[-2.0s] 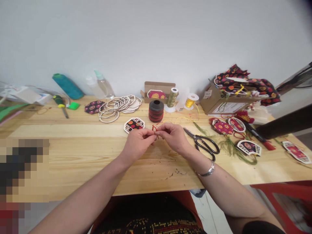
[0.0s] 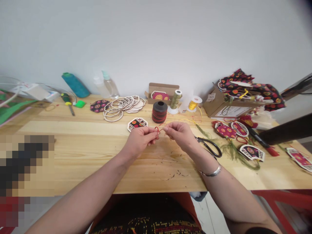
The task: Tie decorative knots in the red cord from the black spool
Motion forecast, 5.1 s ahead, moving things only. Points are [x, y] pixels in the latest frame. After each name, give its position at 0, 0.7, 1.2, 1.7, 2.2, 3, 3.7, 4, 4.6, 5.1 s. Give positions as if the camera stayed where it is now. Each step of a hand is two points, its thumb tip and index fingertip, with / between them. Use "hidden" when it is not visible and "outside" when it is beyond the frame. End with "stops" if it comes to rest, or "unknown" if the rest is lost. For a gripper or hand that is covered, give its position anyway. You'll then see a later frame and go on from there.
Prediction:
right hand: [163, 127]/[166, 134] [161, 128]/[164, 136] [158, 132]/[161, 138] [160, 133]/[162, 140] [160, 133]/[161, 139] [166, 127]/[163, 128] [164, 129]/[162, 131] [165, 129]/[163, 131] [169, 125]/[166, 126] [162, 128]/[161, 130]

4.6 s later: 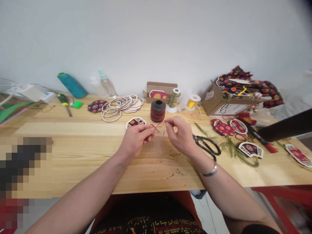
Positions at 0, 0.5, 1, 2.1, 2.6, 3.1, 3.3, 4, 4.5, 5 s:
thin yellow cord: [164, 124] [162, 125] [160, 125] [161, 125] [162, 125] [161, 126] [161, 126] [161, 127] stops
left hand: [156, 128]/[156, 131] [157, 129]/[156, 132] [158, 129]/[157, 132] [157, 129]/[155, 130] [160, 132]/[160, 134] [160, 132]/[159, 134] [160, 133]/[159, 133] [159, 134]/[159, 135] [159, 131]/[159, 132] [160, 133]/[159, 134]
right hand: [167, 124]/[164, 125] [160, 127]/[160, 129] [160, 130]/[158, 133] [157, 136]/[154, 138] [159, 125]/[157, 136] [160, 123]/[158, 131] [155, 132]/[155, 133] [157, 132]/[156, 131] [159, 129]/[160, 132] [160, 129]/[160, 130]

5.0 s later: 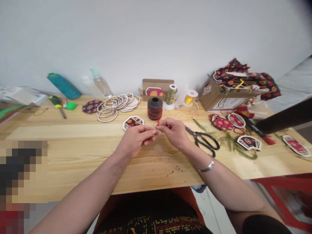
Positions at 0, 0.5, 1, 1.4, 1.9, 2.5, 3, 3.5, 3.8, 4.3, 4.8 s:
left hand: [158, 131]/[156, 132] [156, 132]/[158, 132] [150, 128]/[151, 122] [156, 132]/[158, 130] [156, 131]/[157, 133] [157, 134]/[160, 134] [156, 132]/[158, 133] [156, 128]/[155, 129] stops

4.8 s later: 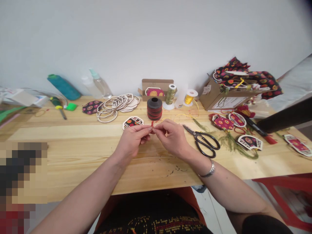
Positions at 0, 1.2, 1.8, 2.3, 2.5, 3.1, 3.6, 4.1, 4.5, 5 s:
thin yellow cord: [157, 124] [157, 124] [158, 124] [158, 124] [157, 126] [157, 125] [157, 126] [155, 128] [149, 130] [150, 132]
left hand: [154, 128]/[153, 128] [154, 126]/[152, 129] [153, 127]/[153, 130] [156, 128]/[154, 131] [155, 129]/[155, 132] [157, 130]/[156, 134] [156, 128]/[156, 130] [157, 132]/[157, 132] [156, 133]/[157, 131] [157, 136]/[159, 134]

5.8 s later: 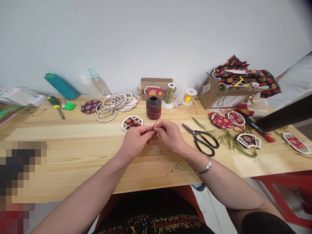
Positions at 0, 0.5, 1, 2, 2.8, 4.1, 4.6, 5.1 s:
left hand: [156, 131]/[159, 129] [156, 130]/[155, 133] [157, 129]/[156, 132] [152, 128]/[152, 129] [152, 126]/[151, 128] [156, 130]/[155, 133] [157, 132]/[155, 134] [157, 132]/[156, 135]

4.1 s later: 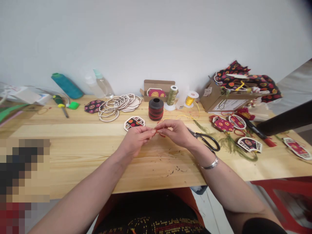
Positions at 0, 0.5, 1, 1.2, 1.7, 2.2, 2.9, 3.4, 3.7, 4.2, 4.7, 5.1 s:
red cord: [158, 131] [157, 134] [157, 133] [158, 134] [158, 134] [158, 127] [163, 137] [158, 129] [164, 136] [165, 137] [163, 133] [159, 131]
left hand: [159, 131]/[157, 134] [159, 133]/[157, 135] [159, 133]/[159, 136] [160, 132]/[158, 137] [160, 132]/[157, 138] [156, 128]/[156, 125] [157, 127]/[156, 126] [157, 126]/[157, 127] [163, 135]/[162, 137] [160, 131]/[161, 133] stops
right hand: [158, 130]/[154, 131] [161, 131]/[157, 134] [162, 131]/[158, 136] [160, 131]/[158, 134] [161, 131]/[157, 135] [159, 125]/[161, 131] [156, 127]/[159, 133] [156, 127]/[154, 122] [158, 132]/[158, 134] [157, 126]/[159, 132] stops

